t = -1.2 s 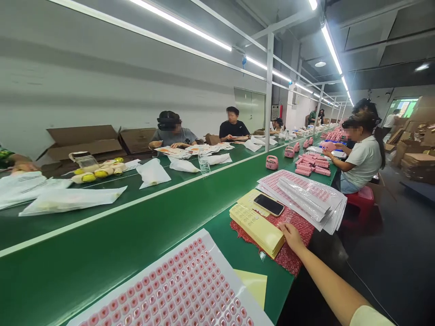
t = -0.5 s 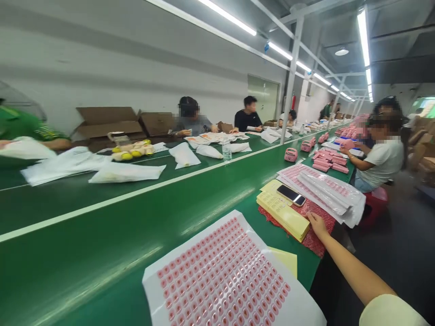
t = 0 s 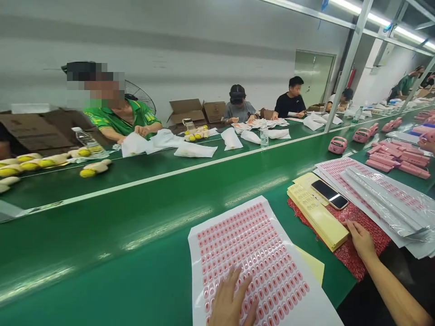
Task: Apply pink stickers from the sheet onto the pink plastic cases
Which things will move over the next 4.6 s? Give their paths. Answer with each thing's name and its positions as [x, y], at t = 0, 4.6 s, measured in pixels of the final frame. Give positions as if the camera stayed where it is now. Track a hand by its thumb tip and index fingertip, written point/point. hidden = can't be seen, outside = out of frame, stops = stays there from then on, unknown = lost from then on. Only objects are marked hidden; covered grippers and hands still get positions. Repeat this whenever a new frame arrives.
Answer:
white sheet of pink stickers: [249, 270] [264, 218]
right hand: [347, 222]/[341, 224] [259, 205]/[260, 207]

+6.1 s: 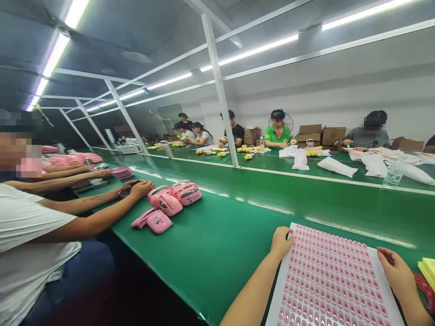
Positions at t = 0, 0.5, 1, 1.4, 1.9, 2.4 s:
white sheet of pink stickers: [332, 285] [333, 297] [329, 296] [326, 299] [325, 300] [326, 297]
left hand: [294, 235]/[293, 232] [296, 253]/[300, 244] [292, 251]/[296, 245] [290, 254]/[293, 246] [289, 253]/[292, 246] [290, 254]/[293, 254]

